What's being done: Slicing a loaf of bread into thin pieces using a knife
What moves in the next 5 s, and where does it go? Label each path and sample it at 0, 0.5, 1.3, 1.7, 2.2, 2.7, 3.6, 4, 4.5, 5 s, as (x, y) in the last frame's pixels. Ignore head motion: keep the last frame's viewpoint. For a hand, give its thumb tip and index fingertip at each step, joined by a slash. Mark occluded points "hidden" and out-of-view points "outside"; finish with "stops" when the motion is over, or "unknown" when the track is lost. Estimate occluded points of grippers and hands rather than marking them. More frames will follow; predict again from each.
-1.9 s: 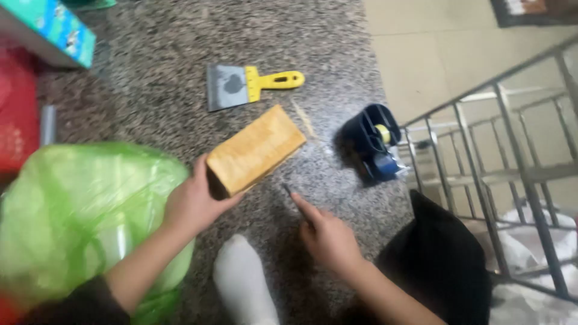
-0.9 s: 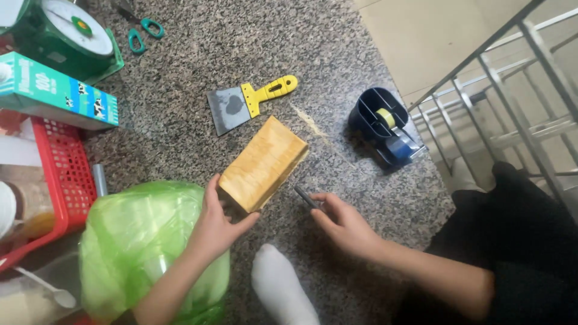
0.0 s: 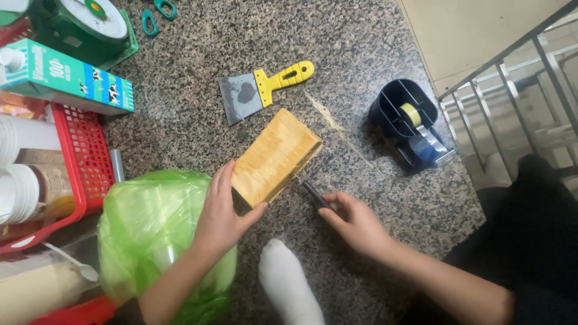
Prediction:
long bread knife with black handle: (301, 181) (311, 197) (313, 192) (319, 203) (301, 177) (330, 199) (318, 195) (309, 182) (318, 189) (320, 188)
left hand: (264, 207)/(232, 163) (263, 205)/(226, 162) (263, 203)/(227, 166) (263, 205)/(225, 169) (262, 208)/(226, 167) (263, 213)/(226, 170) stops
right hand: (323, 213)/(322, 200) (341, 232)/(340, 228) (339, 225)/(339, 221) (356, 242)/(356, 238) (316, 207)/(316, 189) (363, 252)/(363, 240) (346, 246)/(343, 241) (332, 215)/(327, 207) (346, 231)/(342, 226) (352, 231)/(346, 230)

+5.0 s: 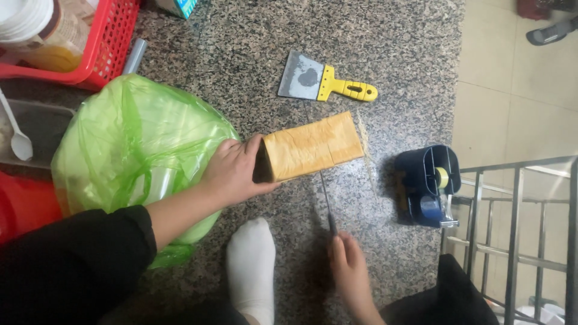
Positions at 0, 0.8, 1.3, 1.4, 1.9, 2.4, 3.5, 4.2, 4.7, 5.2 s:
long bread knife with black handle: (326, 193) (325, 182) (328, 195) (326, 185) (327, 189) (329, 188) (328, 184) (330, 198) (326, 179) (331, 201)
right hand: (337, 242)/(329, 239) (332, 215)/(322, 213) (340, 244)/(333, 242) (337, 229)/(328, 235) (339, 235)/(330, 242) (337, 230)/(329, 235) (337, 220)/(328, 222) (344, 252)/(337, 247) (334, 212)/(329, 208) (347, 258)/(339, 256)

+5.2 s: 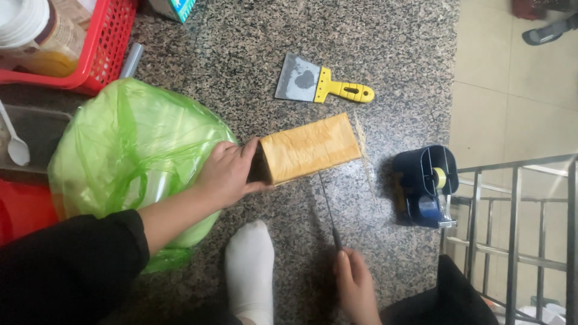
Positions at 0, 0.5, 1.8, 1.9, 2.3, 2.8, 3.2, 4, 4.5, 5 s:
long bread knife with black handle: (327, 201) (321, 180) (326, 205) (326, 202) (321, 179) (327, 203) (321, 179) (323, 186) (324, 189) (324, 183)
left hand: (271, 191)/(254, 134) (272, 191)/(254, 134) (276, 190)/(262, 125) (278, 190)/(265, 124) stops
right hand: (343, 258)/(336, 256) (329, 214)/(321, 214) (340, 264)/(332, 259) (338, 260)/(332, 254) (327, 211)/(320, 207) (342, 259)/(332, 259) (328, 211)/(318, 210) (332, 233)/(324, 232) (333, 238)/(324, 237) (332, 224)/(323, 225)

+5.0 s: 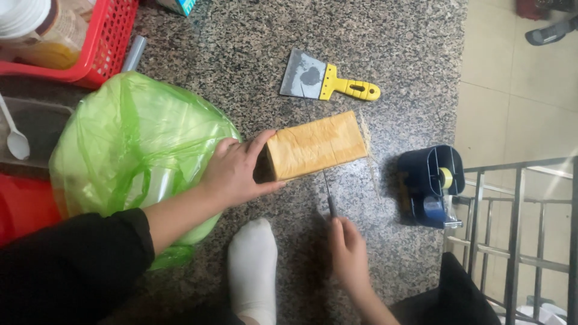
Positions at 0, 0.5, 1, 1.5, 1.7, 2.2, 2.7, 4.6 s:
long bread knife with black handle: (327, 183) (329, 195) (327, 183) (332, 203) (332, 205) (325, 178) (332, 206) (325, 225)
left hand: (280, 184)/(270, 127) (282, 184)/(270, 127) (282, 185)/(270, 126) (282, 185)/(269, 127) (282, 184)/(270, 126) (281, 185)/(270, 126) (282, 185)/(271, 127) (292, 193)/(267, 133)
right hand: (335, 224)/(325, 226) (340, 249)/(331, 251) (335, 222)/(326, 221) (344, 260)/(334, 262) (345, 263)/(336, 258) (331, 209)/(323, 205) (345, 264)/(334, 263) outside

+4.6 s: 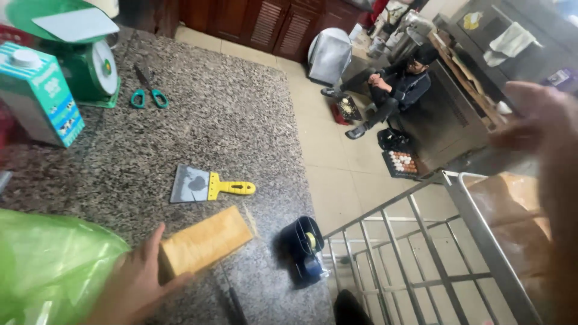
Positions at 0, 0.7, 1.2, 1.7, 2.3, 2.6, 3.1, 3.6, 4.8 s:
long bread knife with black handle: (228, 282) (228, 282) (228, 282) (228, 282) (217, 274) (202, 267) (196, 256) (214, 275) (213, 277)
left hand: (190, 272)/(161, 226) (242, 318)/(239, 272) unknown
right hand: (504, 105)/(504, 104) (525, 181)/(520, 136) (288, 252)/(324, 207) outside/(249, 308) outside/(248, 306) (231, 312)/(233, 287) (227, 298)/(231, 277) outside/(253, 313) outside/(254, 317)

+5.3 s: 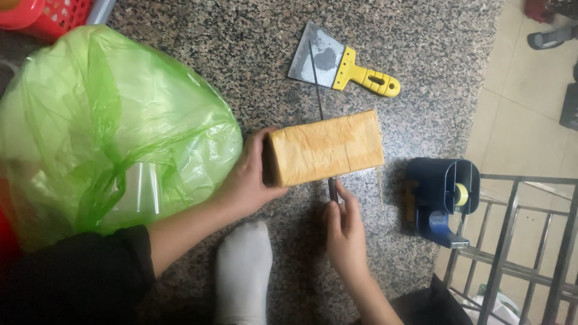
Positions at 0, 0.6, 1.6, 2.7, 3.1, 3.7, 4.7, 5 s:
long bread knife with black handle: (331, 181) (334, 195) (336, 191) (333, 181) (333, 187) (333, 176) (332, 178) (333, 184)
right hand: (331, 206)/(336, 183) (334, 252)/(342, 227) (339, 240)/(343, 217) (334, 215)/(339, 193) (336, 237)/(342, 212) (334, 207)/(338, 183) (333, 210)/(338, 187) (335, 223)/(339, 198)

